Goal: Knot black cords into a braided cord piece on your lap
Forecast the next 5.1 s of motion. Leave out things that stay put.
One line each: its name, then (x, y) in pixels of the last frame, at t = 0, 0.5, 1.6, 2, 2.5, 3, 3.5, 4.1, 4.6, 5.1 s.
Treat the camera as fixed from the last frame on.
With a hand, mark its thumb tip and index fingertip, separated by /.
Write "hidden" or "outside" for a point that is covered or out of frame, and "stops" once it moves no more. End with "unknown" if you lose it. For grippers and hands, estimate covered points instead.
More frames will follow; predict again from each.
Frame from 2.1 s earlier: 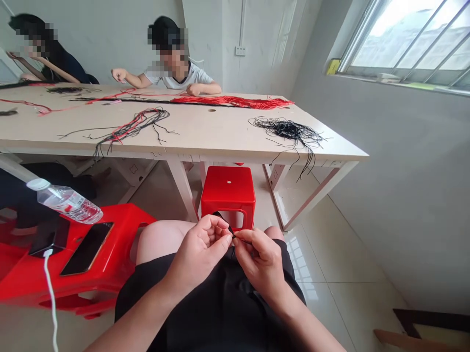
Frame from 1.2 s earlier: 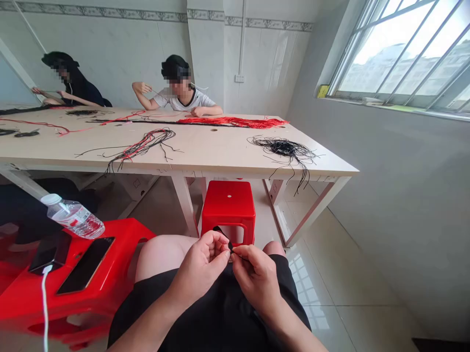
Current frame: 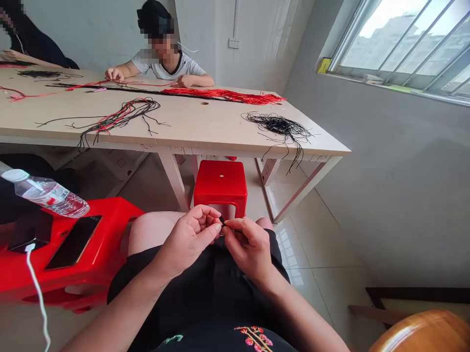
left hand: (224, 225)/(219, 219) (225, 223)/(218, 218) (223, 223)/(217, 217) (223, 227)/(220, 221) (225, 228)/(229, 215) (223, 224)/(221, 215) (226, 231)/(226, 226) (221, 233)/(224, 228) (223, 231)/(224, 221) (224, 232)/(223, 224)
right hand: (229, 229)/(225, 232) (229, 228)/(224, 229) (229, 229)/(225, 231) (229, 228)/(225, 226) (231, 229)/(227, 233) (237, 223)/(232, 217) (229, 228)/(231, 234) (224, 234)/(225, 240) (227, 232)/(229, 237) (228, 231)/(229, 238)

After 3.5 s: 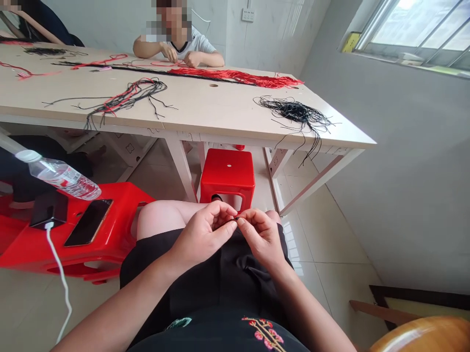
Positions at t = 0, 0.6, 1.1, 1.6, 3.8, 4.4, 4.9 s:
black braided cord: (236, 219) (233, 223) (234, 222) (235, 220) (237, 220) (244, 215) (245, 215)
right hand: (239, 219)/(240, 226) (232, 225)/(234, 231) (237, 223)/(237, 228) (237, 223)/(238, 229) (244, 215)/(245, 224) (246, 214)/(246, 222) (251, 215)/(249, 225)

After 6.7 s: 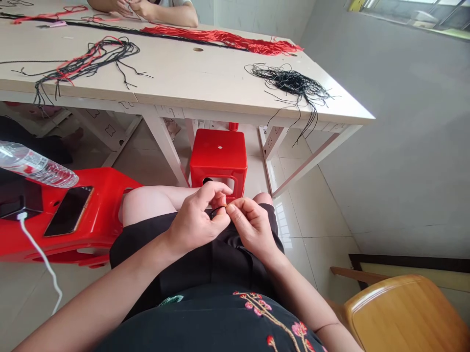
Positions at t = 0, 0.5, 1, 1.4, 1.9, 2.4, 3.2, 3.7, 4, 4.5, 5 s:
black braided cord: (225, 207) (228, 202) (225, 201) (224, 196) (209, 137) (187, 58) (182, 58) (206, 215) (210, 218) (211, 214) (238, 198)
left hand: (223, 208)/(231, 194) (224, 204)/(224, 190) (212, 199)/(212, 179) (207, 195)/(204, 181) (195, 135)/(195, 136) (179, 48)/(175, 49) (178, 71)/(181, 65) (207, 221)/(215, 217) (207, 221)/(215, 221) (210, 213)/(213, 216) (236, 201)/(236, 202)
right hand: (230, 206)/(230, 216) (234, 203)/(234, 211) (242, 200)/(242, 209) (246, 194)/(244, 203) (224, 137)/(227, 147) (200, 65)/(202, 68) (192, 57)/(191, 65) (207, 216)/(213, 223) (210, 216)/(213, 223) (215, 214)/(219, 220) (242, 199)/(238, 204)

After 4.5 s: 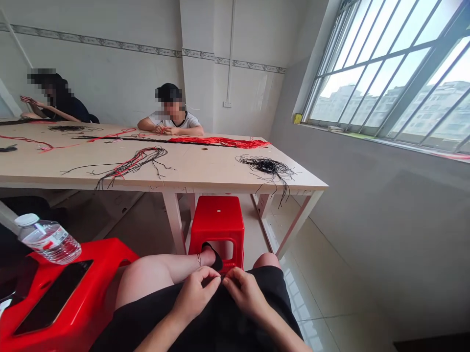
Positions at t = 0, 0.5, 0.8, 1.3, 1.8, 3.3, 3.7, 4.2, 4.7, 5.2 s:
black braided cord: (222, 279) (244, 256) (242, 257) (241, 262) (243, 266) (247, 267) (248, 263) (250, 267) (248, 268) (250, 272)
left hand: (221, 277)/(223, 281) (243, 258)/(243, 260) (241, 259)/(240, 264) (239, 262)/(240, 262) (241, 269)/(243, 259) (242, 270)/(251, 246) (244, 261)/(245, 243) (249, 268)/(248, 252) (244, 271)/(256, 252) (245, 273)/(257, 261)
right hand: (225, 278)/(229, 285) (248, 256)/(245, 261) (244, 259)/(244, 262) (245, 262)/(246, 269) (245, 268)/(242, 264) (249, 267)/(250, 276) (255, 265)/(253, 266) (254, 266)/(253, 275) stops

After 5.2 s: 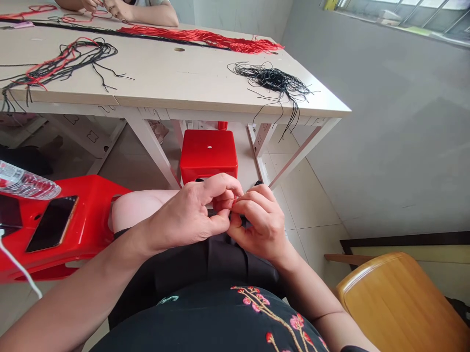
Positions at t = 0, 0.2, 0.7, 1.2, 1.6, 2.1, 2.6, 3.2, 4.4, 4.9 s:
black braided cord: (231, 212) (232, 212) (235, 208) (237, 201) (234, 202) (230, 203) (227, 201) (227, 207) (221, 198) (223, 194)
left hand: (224, 213)/(240, 200) (228, 214)/(233, 198) (234, 210)/(225, 195) (233, 205)/(238, 195) (230, 206)/(238, 197) (224, 206)/(227, 206) (229, 206)/(231, 195) (223, 210)/(222, 207) (204, 200)/(205, 182) (206, 193)/(205, 176)
right hand: (237, 208)/(233, 219) (239, 208)/(237, 219) (241, 208)/(244, 213) (241, 203)/(240, 192) (235, 204)/(233, 205) (235, 204)/(231, 200) (231, 204)/(232, 205) (231, 208)/(229, 207) (235, 199)/(236, 205) (240, 195)/(239, 201)

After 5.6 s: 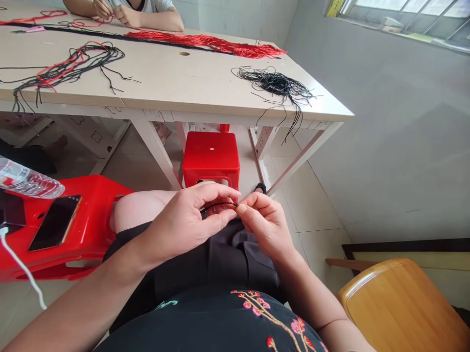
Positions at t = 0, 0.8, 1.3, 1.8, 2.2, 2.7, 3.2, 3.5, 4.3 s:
black braided cord: (226, 204) (231, 208) (230, 208) (229, 204) (233, 204) (226, 204) (221, 191) (204, 159) (176, 76)
left hand: (231, 210)/(240, 198) (228, 214)/(234, 211) (225, 208)/(238, 204) (223, 206)/(244, 190) (229, 206)/(233, 191) (213, 204)/(216, 188) (205, 183)/(205, 174) (191, 155)/(192, 156) (165, 73)/(165, 68)
right hand: (238, 203)/(241, 214) (237, 208)/(238, 219) (238, 213)/(231, 212) (234, 210)/(231, 214) (246, 205)/(244, 208) (241, 205)/(241, 209) (237, 196)/(236, 201) (219, 156)/(222, 164) (190, 78)/(190, 78)

